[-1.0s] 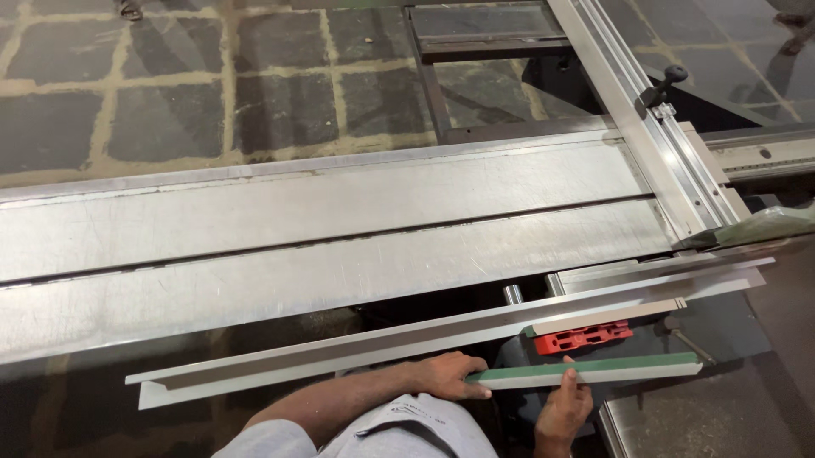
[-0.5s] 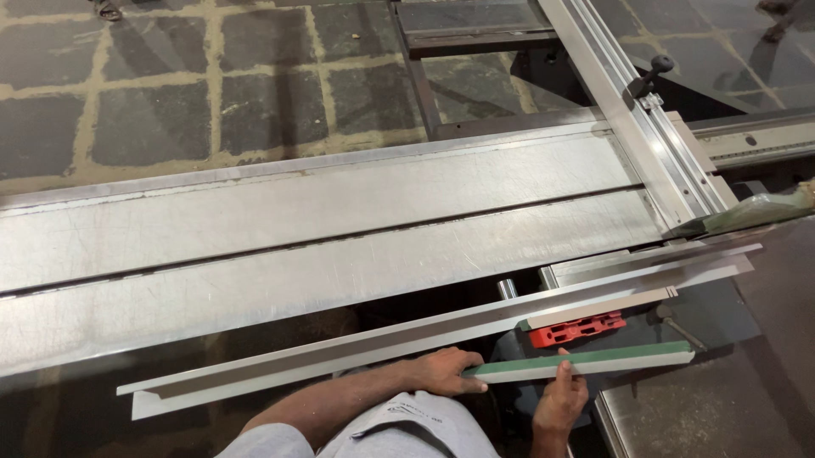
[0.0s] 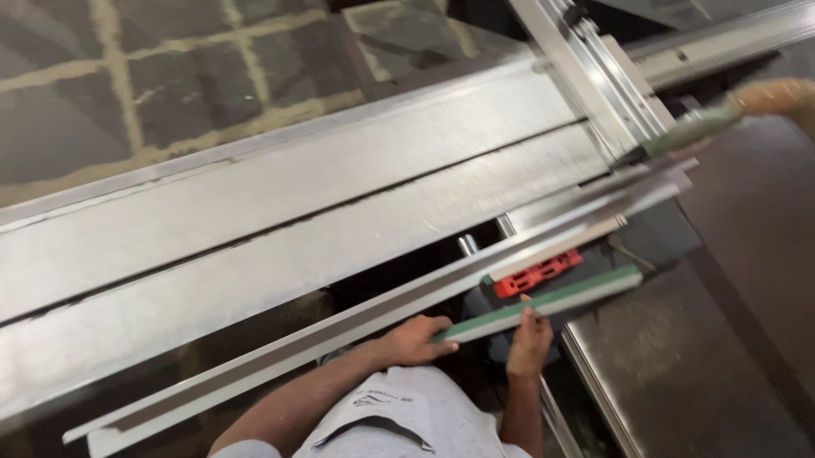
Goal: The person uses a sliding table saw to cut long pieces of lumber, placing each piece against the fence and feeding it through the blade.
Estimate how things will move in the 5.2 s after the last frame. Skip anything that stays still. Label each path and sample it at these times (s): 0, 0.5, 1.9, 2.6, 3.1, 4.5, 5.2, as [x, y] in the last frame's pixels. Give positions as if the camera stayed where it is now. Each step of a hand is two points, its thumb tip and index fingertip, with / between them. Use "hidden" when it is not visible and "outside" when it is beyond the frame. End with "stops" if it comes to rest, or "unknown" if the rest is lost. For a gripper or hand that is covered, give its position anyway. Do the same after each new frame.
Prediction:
green and white wooden stick: [537, 307] [531, 299] [532, 312] [539, 306] [532, 312] [487, 251] [403, 250]
long blue laminated board: hidden [266, 140] [417, 266] [473, 242] [511, 217] [387, 273] [387, 273]
left hand: [455, 350]/[451, 338] [454, 355]/[446, 341] [359, 287]/[351, 280] [414, 253]/[412, 250] [464, 222]/[463, 218] [404, 330]/[403, 306] [337, 316]/[339, 292]
right hand: [531, 308]/[525, 297] [523, 307]/[515, 298] [536, 309]/[527, 302] [537, 301]/[528, 296] [529, 305]/[523, 301] [524, 287]/[517, 270] [530, 287]/[541, 282]

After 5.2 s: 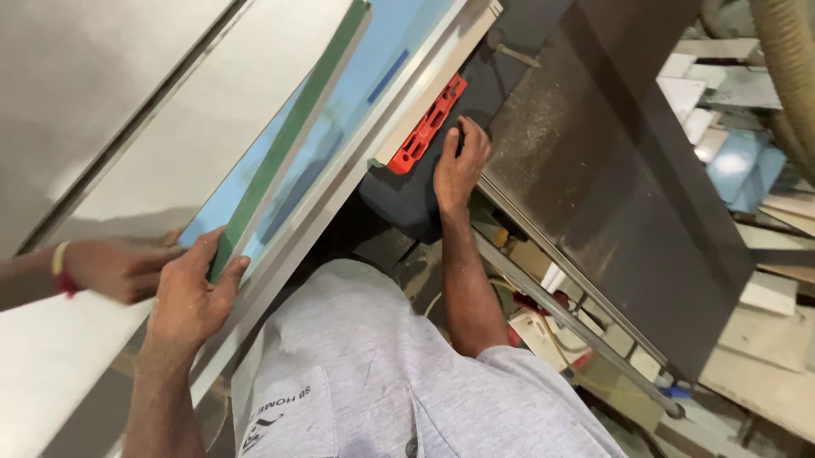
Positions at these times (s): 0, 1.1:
green and white wooden stick: [290, 140] [363, 87]
left hand: [244, 259]/[229, 227] [312, 156]/[297, 137]

